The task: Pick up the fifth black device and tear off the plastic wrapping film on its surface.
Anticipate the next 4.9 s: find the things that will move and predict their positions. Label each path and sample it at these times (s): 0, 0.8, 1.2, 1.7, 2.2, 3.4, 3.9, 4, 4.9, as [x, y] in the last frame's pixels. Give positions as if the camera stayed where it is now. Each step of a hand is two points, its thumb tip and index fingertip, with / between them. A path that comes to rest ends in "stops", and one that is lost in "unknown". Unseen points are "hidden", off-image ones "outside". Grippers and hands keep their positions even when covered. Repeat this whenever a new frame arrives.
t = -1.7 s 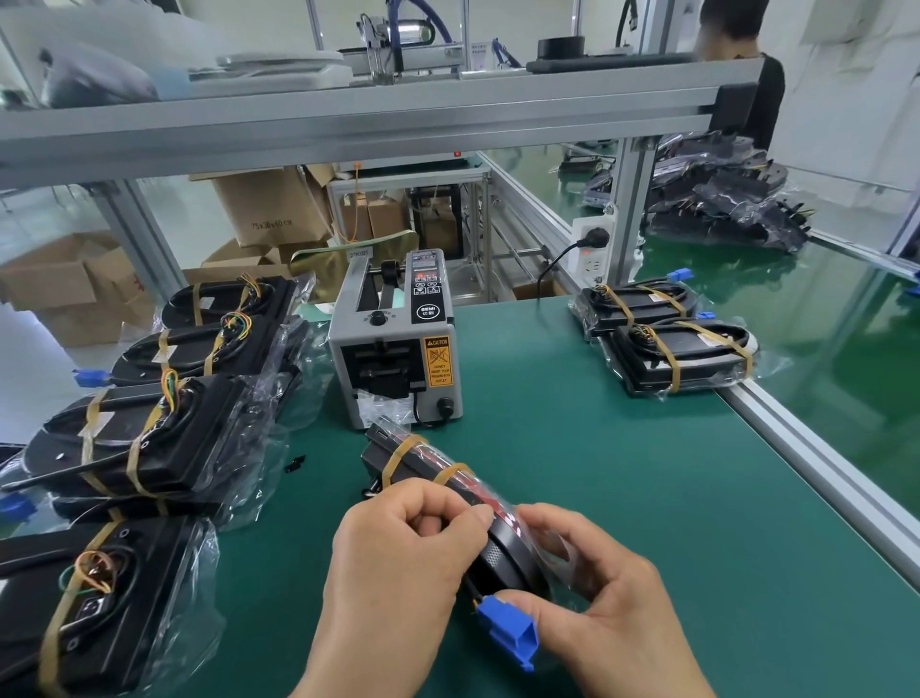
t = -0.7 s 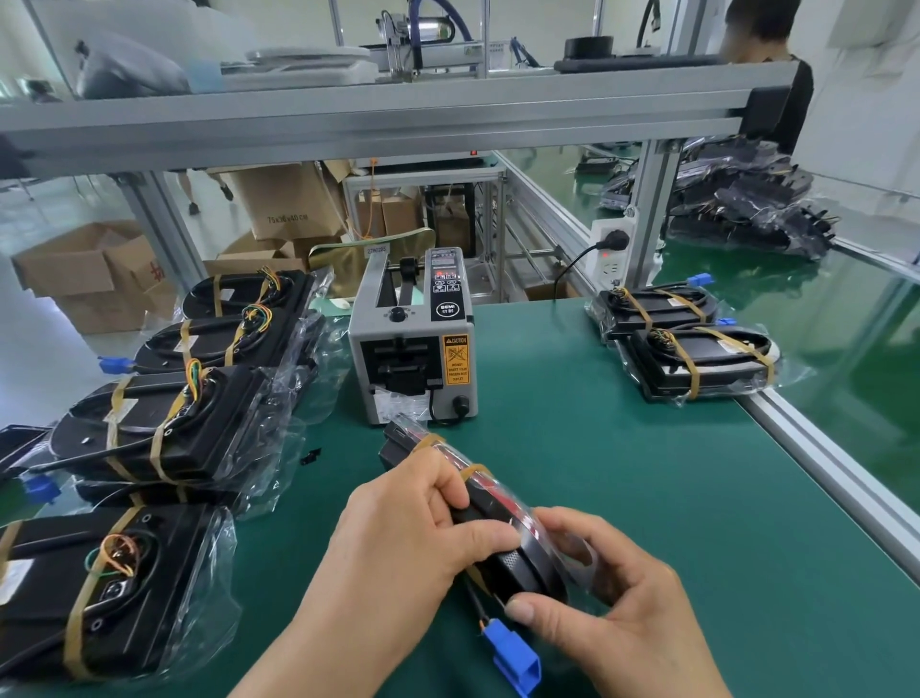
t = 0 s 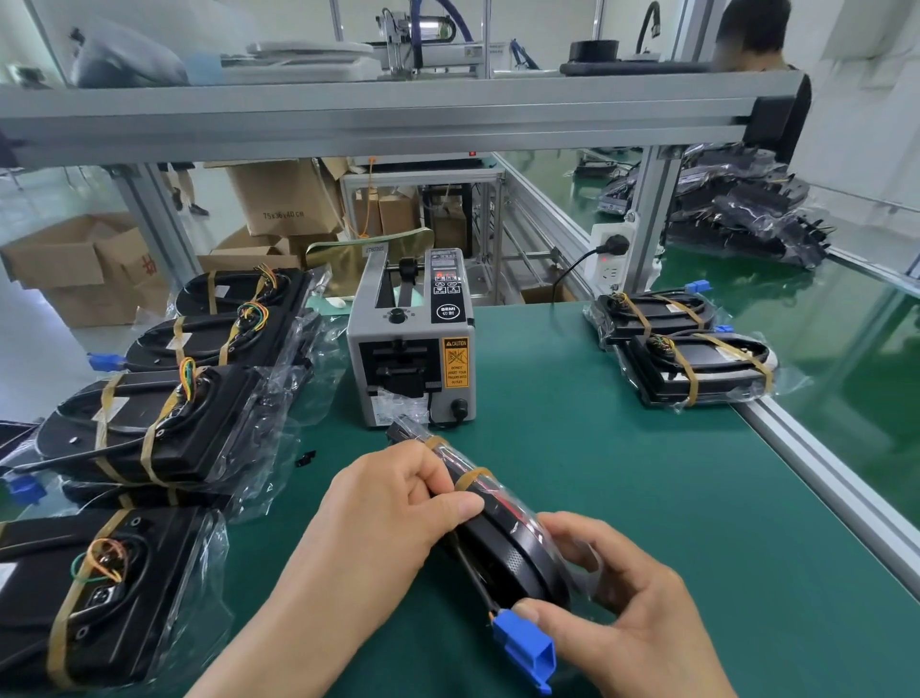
black device with plastic film and tan bands: [486, 518] [463, 498] [468, 498] [485, 509] [495, 498] [492, 504] stops
left hand: [477, 492]/[451, 492] [377, 411]/[405, 379] [426, 411]/[431, 417] [409, 362]/[418, 367] [393, 375]/[400, 379] [415, 412]/[401, 455] [430, 424]/[434, 446] [430, 423]/[434, 443] [428, 422]/[430, 440]
right hand: [507, 642]/[521, 540] [467, 519]/[471, 449] [470, 516]/[473, 439] [496, 539]/[484, 454] [496, 533]/[496, 453] [490, 542]/[494, 461] [494, 554]/[487, 463] [497, 551]/[489, 463] [481, 545]/[488, 463]

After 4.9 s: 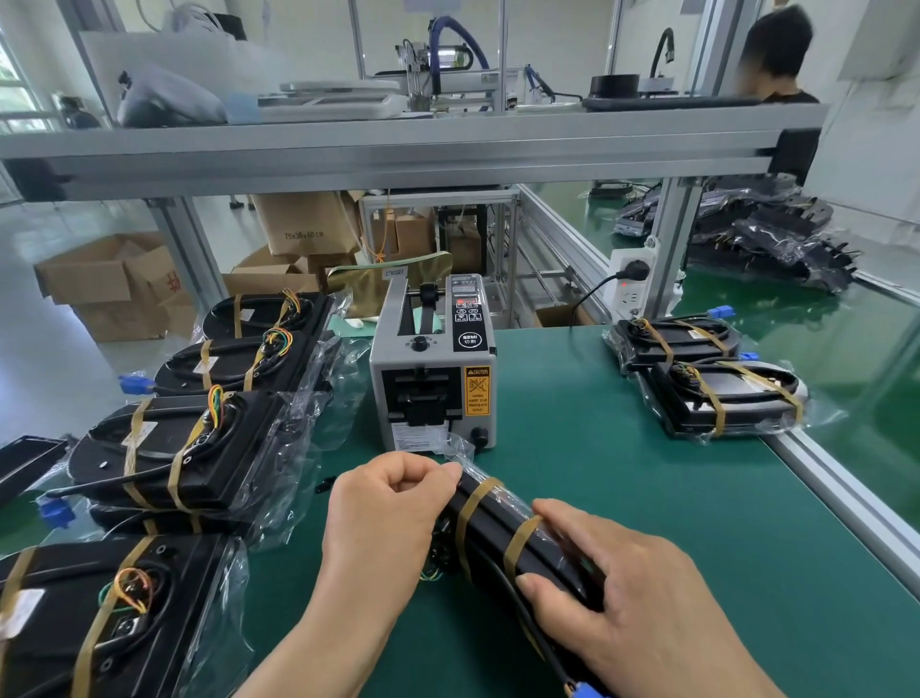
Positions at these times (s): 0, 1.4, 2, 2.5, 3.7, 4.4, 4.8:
black device with plastic film and tan bands: [517, 550] [519, 545] [517, 544] [522, 546] [550, 502] [545, 502] [535, 506]
left hand: [452, 456]/[454, 474] [470, 461]/[458, 466] [453, 465]/[450, 466] [451, 454]/[453, 465] [422, 394]/[425, 402] [422, 395]/[415, 393] [467, 435]/[438, 455]
right hand: [508, 589]/[513, 500] [519, 590]/[518, 505] [522, 595]/[517, 510] [538, 550]/[528, 501] [529, 554]/[573, 470] [529, 583]/[566, 465] [511, 582]/[552, 474]

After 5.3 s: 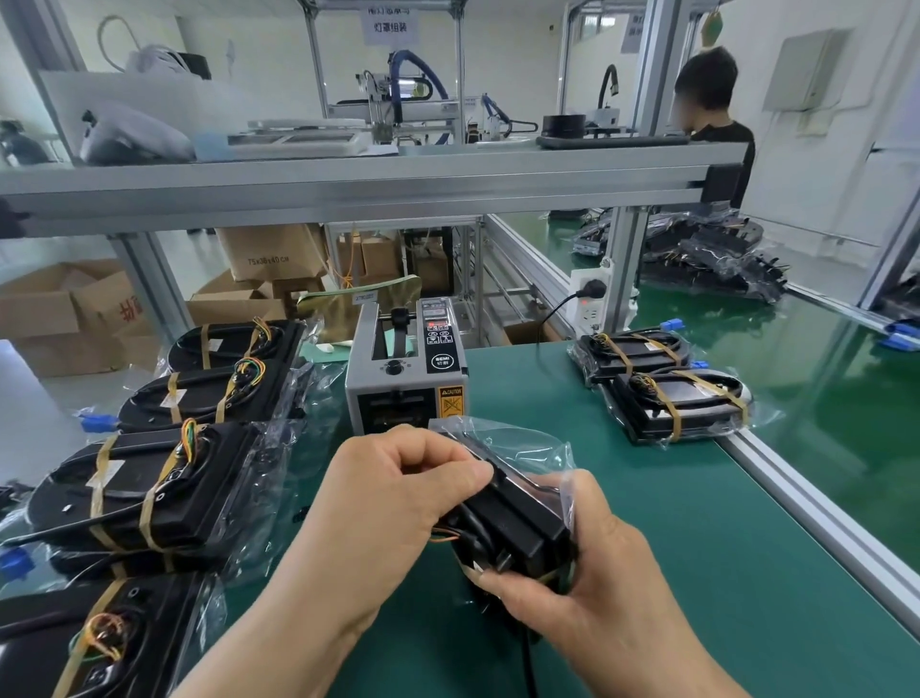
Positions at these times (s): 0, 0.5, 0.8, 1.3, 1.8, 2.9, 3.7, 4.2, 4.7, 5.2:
black device with plastic film and tan bands: [510, 525] [507, 523] [504, 527] [504, 531] [499, 531] [509, 528] [516, 533] [539, 528] [529, 540] [471, 532]
left hand: [490, 467]/[483, 472] [486, 468]/[480, 482] [482, 472]/[474, 490] [488, 480]/[459, 457] [472, 458]/[457, 465] [481, 481]/[456, 471] [498, 488]/[456, 476] [423, 459]/[427, 460] [487, 559]/[498, 475] [467, 537]/[481, 454]
right hand: [479, 587]/[515, 502] [480, 592]/[516, 508] [477, 594]/[514, 509] [474, 601]/[509, 508] [474, 608]/[507, 503] [484, 609]/[509, 503] [495, 616]/[516, 495] [521, 618]/[556, 513] [558, 656]/[578, 526] [545, 550]/[564, 471]

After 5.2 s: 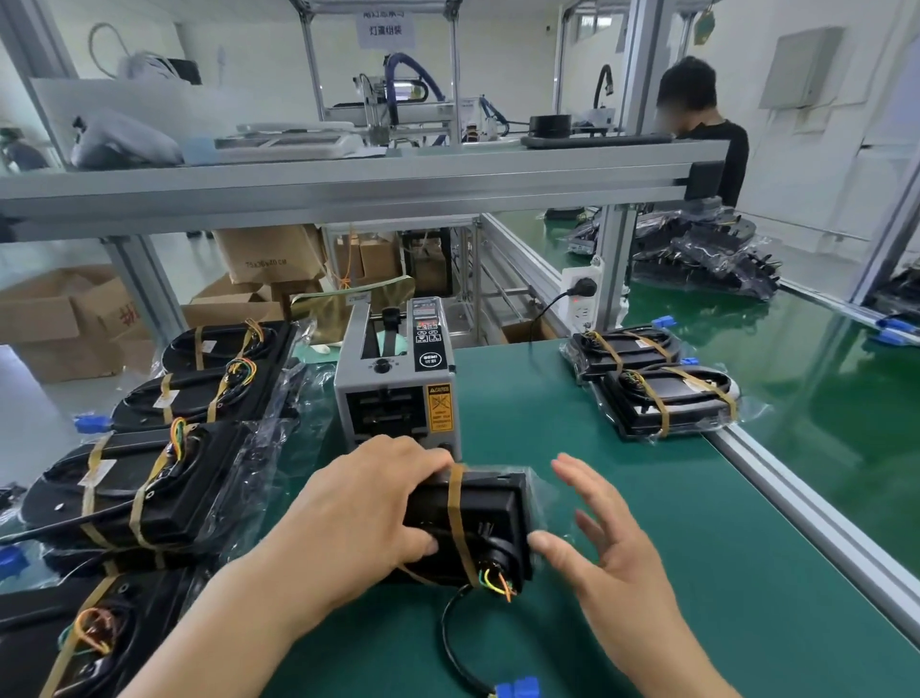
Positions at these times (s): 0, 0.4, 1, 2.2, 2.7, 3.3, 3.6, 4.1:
black device with plastic film and tan bands: [453, 525] [457, 545] [456, 551] [454, 549] [450, 549] [457, 555] stops
left hand: [449, 531]/[464, 449] [450, 550]/[470, 461] [438, 551]/[474, 471] [390, 411]/[390, 417] [380, 404]/[375, 411] [491, 548]/[482, 564] [499, 556]/[494, 571] [498, 554]/[485, 578]
right hand: [528, 543]/[545, 465] [539, 527]/[531, 493] [532, 511]/[524, 513] [506, 605]/[518, 539] [509, 616]/[516, 554] [502, 622]/[515, 570] stops

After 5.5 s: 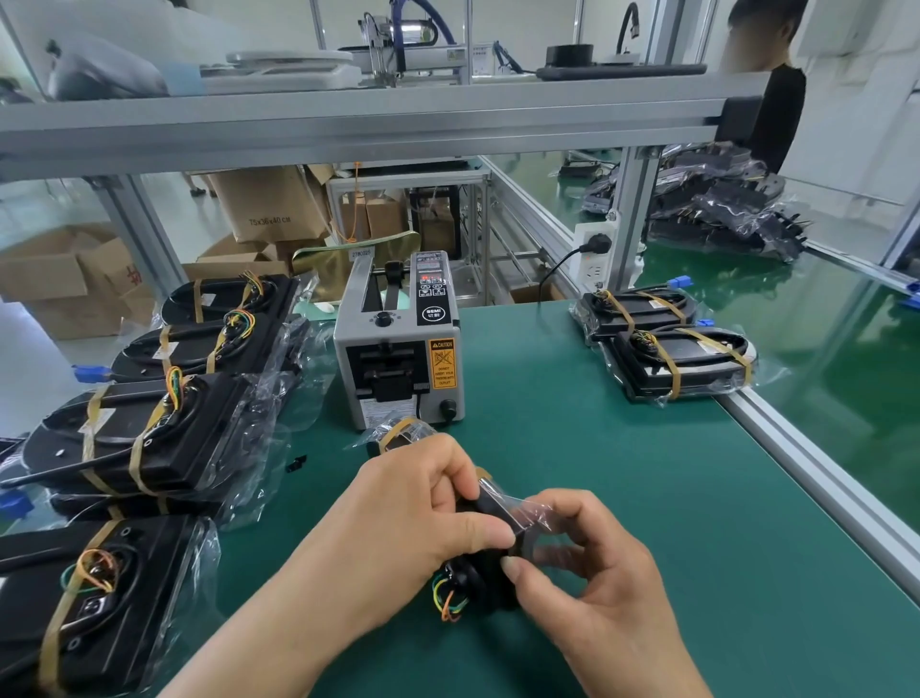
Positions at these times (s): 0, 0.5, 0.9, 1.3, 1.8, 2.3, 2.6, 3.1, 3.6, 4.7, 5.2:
black device with plastic film and tan bands: [460, 511] [463, 508] [456, 495] [451, 495] [440, 498] [444, 501] [457, 502] [471, 504] [477, 514] [463, 521] [461, 523]
left hand: [515, 535]/[480, 486] [488, 488]/[483, 487] [447, 450]/[449, 445] [416, 435]/[425, 396] [412, 426]/[411, 434] [413, 401]/[414, 404] [386, 370]/[393, 380] [388, 370]/[381, 368] [419, 435]/[414, 465] [400, 449]/[400, 468] [404, 445]/[407, 458]
right hand: [507, 567]/[514, 520] [513, 570]/[523, 516] [477, 548]/[481, 465] [491, 533]/[483, 453] [476, 551]/[464, 468] [414, 427]/[443, 441] [435, 416]/[460, 439] [446, 417]/[472, 441] [437, 424]/[464, 439] [412, 431]/[423, 438] [414, 426]/[429, 439]

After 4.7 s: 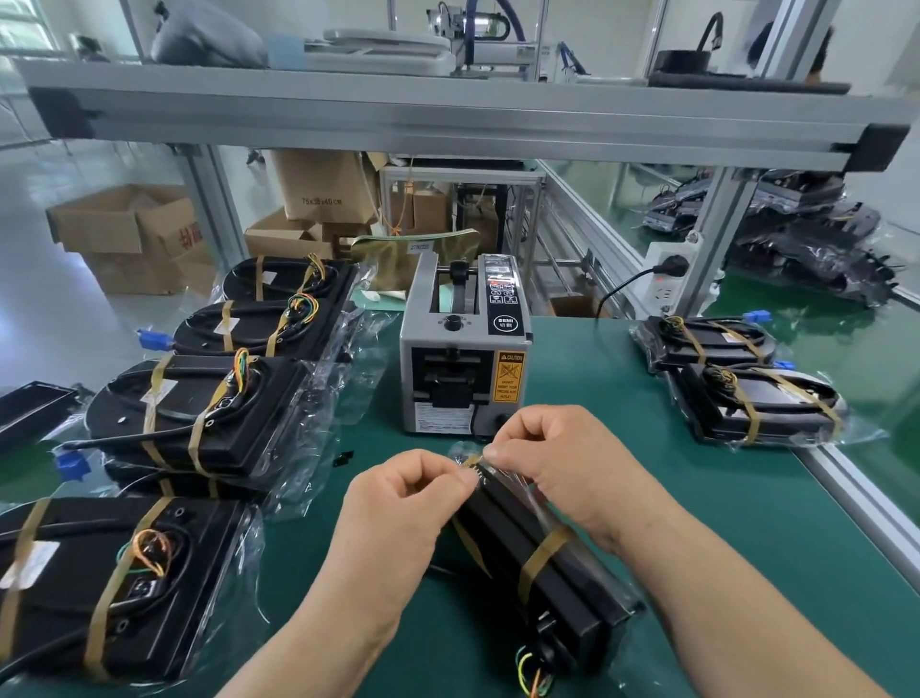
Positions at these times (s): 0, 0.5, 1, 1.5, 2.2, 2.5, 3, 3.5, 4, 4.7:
black device with plastic film and tan bands: [535, 561] [531, 562] [532, 562] [529, 563] [520, 566] [527, 566] [553, 568] [599, 574] [493, 624] [13, 585]
left hand: [472, 471]/[472, 492] [476, 466]/[478, 481] [483, 471]/[476, 488] [483, 473]/[454, 461] [482, 458]/[462, 471] [492, 477]/[468, 460] [492, 457]/[503, 450] [411, 474]/[409, 451] outside/[303, 440] outside
right hand: [482, 451]/[494, 461] [485, 446]/[499, 462] [484, 444]/[498, 462] [484, 444]/[498, 464] [479, 448]/[488, 466] [493, 449]/[504, 466] [498, 469]/[543, 462] [627, 502]/[611, 464] [542, 549]/[507, 487] [284, 492]/[295, 451]

